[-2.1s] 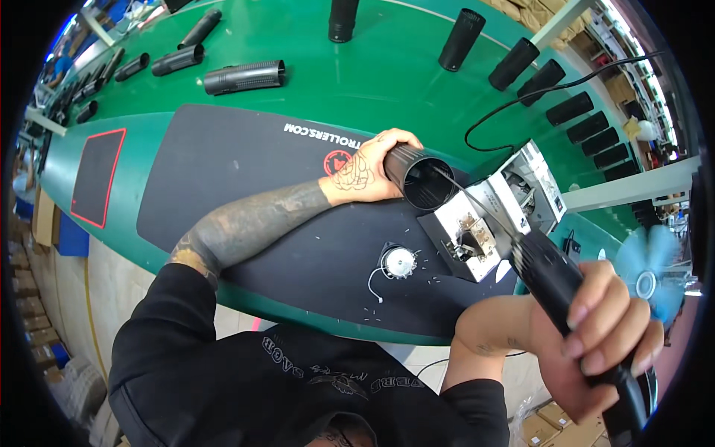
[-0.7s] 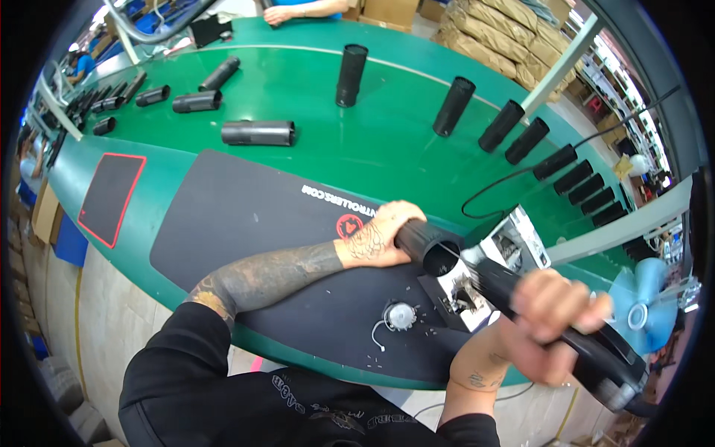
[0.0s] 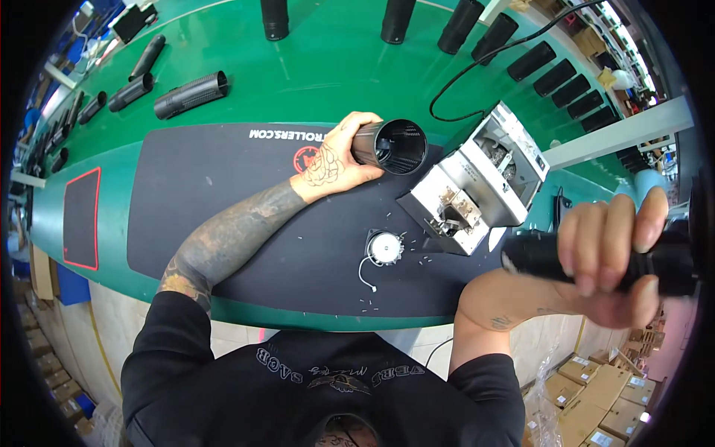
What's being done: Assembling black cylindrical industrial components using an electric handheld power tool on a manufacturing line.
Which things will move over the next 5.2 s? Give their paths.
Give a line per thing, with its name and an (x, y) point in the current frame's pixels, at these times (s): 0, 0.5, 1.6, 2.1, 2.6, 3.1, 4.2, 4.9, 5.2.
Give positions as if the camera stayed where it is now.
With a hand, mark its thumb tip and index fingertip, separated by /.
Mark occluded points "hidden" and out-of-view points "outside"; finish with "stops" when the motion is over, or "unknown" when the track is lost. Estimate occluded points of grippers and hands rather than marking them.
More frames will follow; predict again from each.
black electric screwdriver: (603, 263) (582, 263) (608, 307) (600, 284) (546, 206) (568, 216) (547, 230) (535, 174) (610, 274)
black ribbed plastic tube: (389, 145) (391, 156) (394, 127) (392, 156) (390, 147) (393, 141) (382, 145) (382, 140) (328, 82)
left hand: (378, 166)/(381, 123) (376, 174)/(383, 135) (378, 157)/(374, 112) (381, 163)/(380, 122) (382, 161)/(378, 119) (378, 160)/(378, 116) (375, 150)/(371, 115) (375, 149)/(371, 112) (299, 89)/(316, 61)
right hand: (634, 311)/(651, 231) (630, 351)/(664, 294) (642, 379)/(672, 340) (654, 340)/(673, 265) (572, 242)/(583, 160) (623, 280)/(634, 204) (614, 324)/(642, 230) (515, 165)/(513, 100) (646, 337)/(677, 276)

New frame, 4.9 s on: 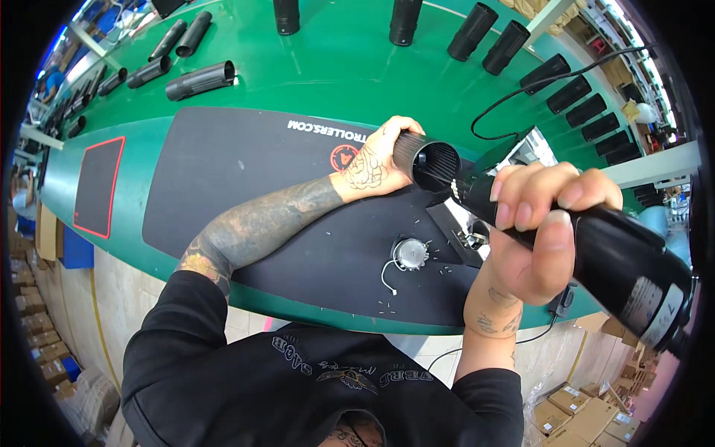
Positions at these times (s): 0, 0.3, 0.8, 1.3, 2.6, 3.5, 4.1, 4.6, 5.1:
black electric screwdriver: (575, 240) (611, 312) (555, 312) (507, 243) (638, 328) (653, 376) (588, 298) (569, 283) (573, 262)
black ribbed plastic tube: (425, 160) (379, 95) (286, 79) (271, 73) (278, 45) stops
black ribbed plastic tube: (406, 20) (406, 20) (406, 20) (406, 20) (406, 20) (470, 106) (444, 189) stops
left hand: (418, 168)/(420, 133) (347, 96)/(368, 71) (300, 85)/(314, 56) (320, 93)/(316, 61) (407, 110)/(407, 95) (463, 142)/(457, 109) (428, 196)/(440, 158) (428, 195)/(437, 157) (423, 193)/(441, 159)
right hand: (563, 231)/(572, 180) (632, 366)/(662, 322) (581, 339)/(600, 271) (488, 261)/(493, 203) (658, 373)/(679, 326) unknown

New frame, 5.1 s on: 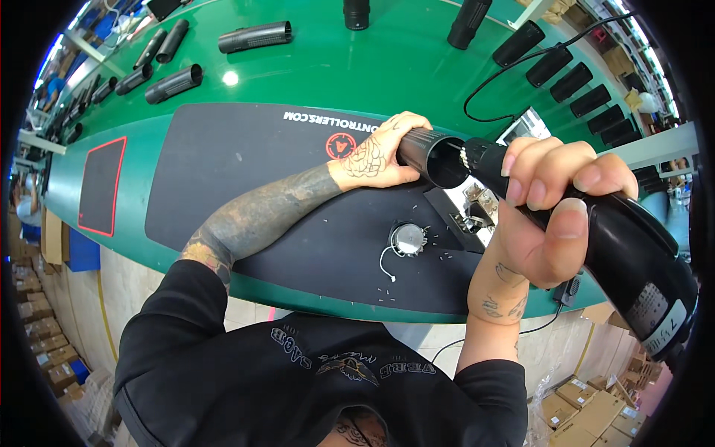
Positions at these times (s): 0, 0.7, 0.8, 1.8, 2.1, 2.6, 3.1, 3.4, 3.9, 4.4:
black electric screwdriver: (581, 218) (609, 279) (601, 288) (588, 227) (597, 225) (612, 290) (597, 318) (571, 242) (571, 231) (610, 294)
black ribbed plastic tube: (432, 156) (429, 151) (428, 152) (439, 158) (440, 160) (426, 152) (411, 147) (417, 148) (424, 154) (414, 141)
left hand: (416, 171)/(432, 133) (413, 158)/(424, 120) (412, 159)/(422, 121) (414, 172)/(432, 136) (415, 170)/(430, 133) (412, 153)/(420, 113) (414, 155)/(413, 117) (413, 156)/(416, 122) (414, 160)/(417, 123) (406, 146)/(410, 110)
right hand: (572, 234)/(593, 167) (627, 344)/(652, 270) (636, 348)/(656, 271) (606, 219)/(614, 159) (602, 212)/(606, 171) (625, 353)/(656, 277) (618, 363)/(651, 285) (596, 277)/(620, 207) (567, 213)/(575, 176) (622, 376)/(660, 295)

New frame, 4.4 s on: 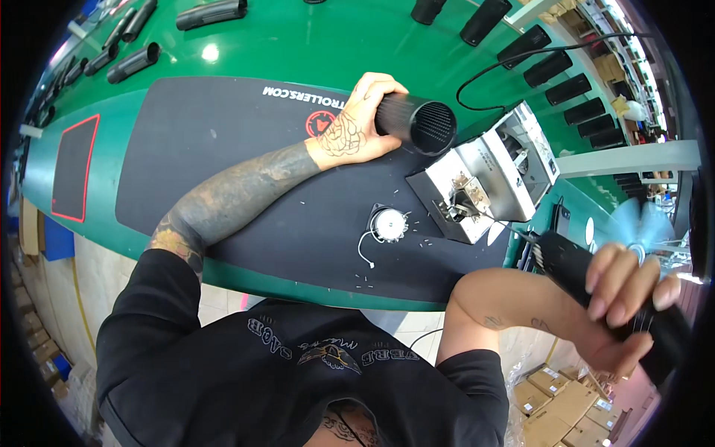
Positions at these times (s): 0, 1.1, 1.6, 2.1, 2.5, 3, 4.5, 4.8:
black electric screwdriver: (614, 296) (578, 217) (619, 287) (602, 290) (640, 308) (633, 318) (600, 256) (605, 267)
black ribbed plastic tube: (417, 123) (416, 129) (307, 37) (257, 35) (280, 4) stops
black ribbed plastic tube: (428, 11) (428, 11) (428, 11) (428, 11) (428, 11) (525, 28) (466, 174) (467, 179)
left hand: (396, 130)/(405, 92) (402, 141)/(405, 98) (285, 43)/(302, 18) (287, 36)/(295, 6) (433, 28)/outside (460, 57)/(455, 32) (418, 165)/(436, 130) (414, 158)/(432, 121)
right hand: (625, 374)/(660, 300) (582, 217)/(598, 160) (646, 352)/(673, 308) (645, 336)/(662, 263) (658, 354)/(676, 311) (648, 364)/(665, 333) (601, 265)/(618, 206) (610, 295)/(628, 228)

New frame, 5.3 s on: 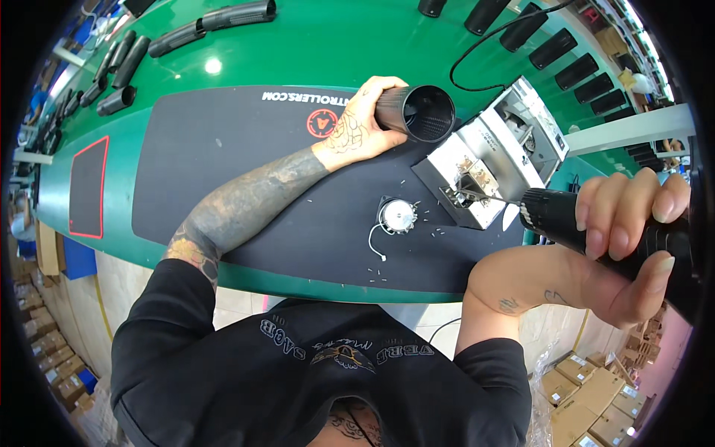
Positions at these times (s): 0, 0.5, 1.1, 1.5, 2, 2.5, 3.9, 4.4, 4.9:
black electric screwdriver: (614, 237) (625, 265) (591, 181) (594, 184) (609, 246) (612, 286) (610, 244) (609, 245) (608, 277)
left hand: (399, 133)/(407, 90) (402, 142)/(414, 100) (401, 147)/(414, 106) (404, 143)/(414, 100) (401, 129)/(403, 85) (405, 131)/(407, 90) (398, 115)/(398, 75) (405, 122)/(402, 86) (398, 118)/(403, 85)

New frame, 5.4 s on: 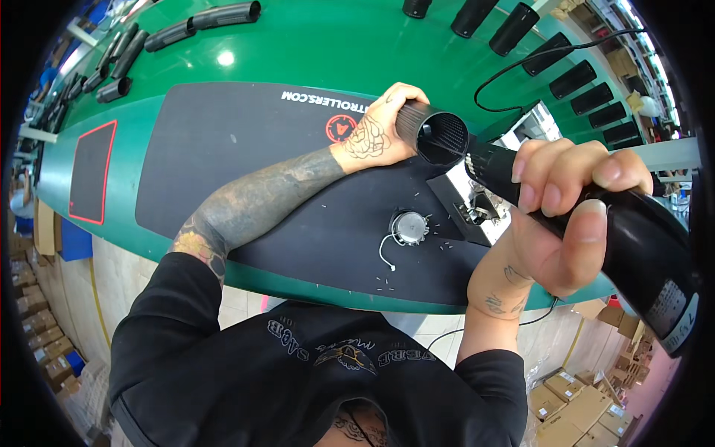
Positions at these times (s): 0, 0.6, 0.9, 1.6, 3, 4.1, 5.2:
black electric screwdriver: (587, 218) (658, 293) (659, 350) hidden hidden hidden hidden
black ribbed plastic tube: (431, 132) (423, 96) (313, 34) (349, 9) stops
left hand: (423, 139)/(428, 105) (384, 76)/(400, 46) (318, 42)/(326, 15) (470, 194)/(483, 166) (510, 195)/(521, 179) (573, 326)/(600, 302) (521, 183)/(533, 171)
right hand: (590, 228)/(606, 165) (663, 280)/(682, 257) unknown

